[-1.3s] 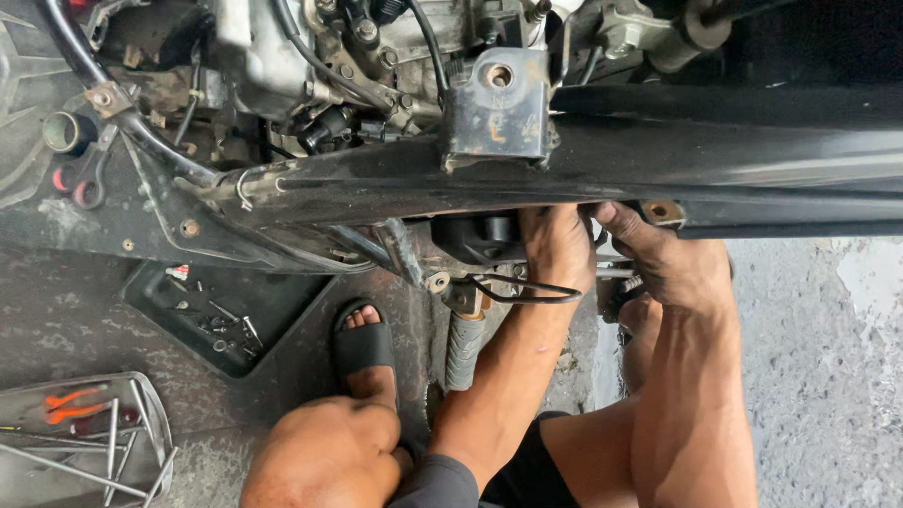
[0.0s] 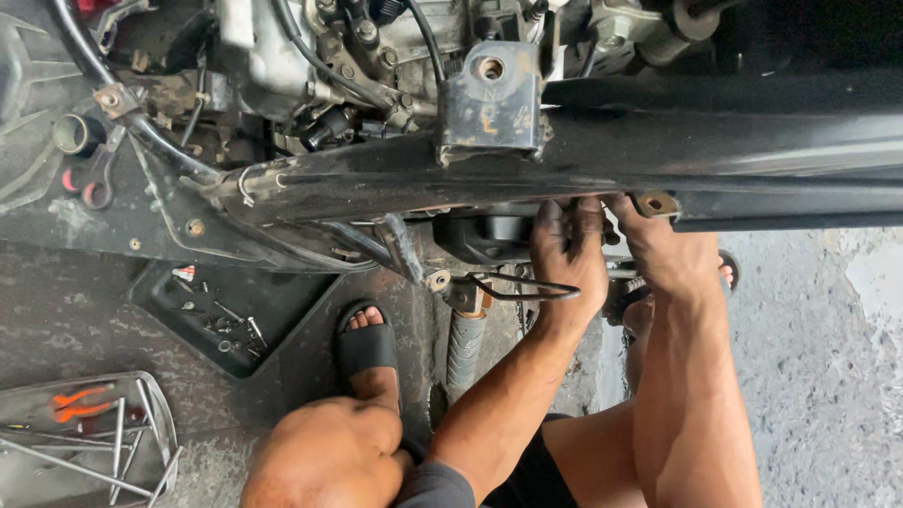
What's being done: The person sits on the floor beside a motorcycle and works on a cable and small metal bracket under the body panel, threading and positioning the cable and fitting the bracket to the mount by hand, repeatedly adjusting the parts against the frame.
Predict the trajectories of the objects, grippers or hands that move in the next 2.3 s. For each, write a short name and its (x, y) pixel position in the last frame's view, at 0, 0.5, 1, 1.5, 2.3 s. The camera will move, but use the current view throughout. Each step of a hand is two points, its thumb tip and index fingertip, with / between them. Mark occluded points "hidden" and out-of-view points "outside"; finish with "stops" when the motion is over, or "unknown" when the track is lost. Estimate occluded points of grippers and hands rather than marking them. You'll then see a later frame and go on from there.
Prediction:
thin black cable: (611, 227) (620, 221) (627, 211) (628, 214) hidden
left hand: (592, 197)/(596, 193) (587, 181)/(589, 161) (596, 191)/(596, 164) (611, 197)/(607, 183) (579, 168)/(595, 167)
right hand: (614, 189)/(621, 181) (626, 176)/(626, 175) (640, 158)/(652, 140) (663, 102)/(669, 91) (597, 203)/(600, 176)

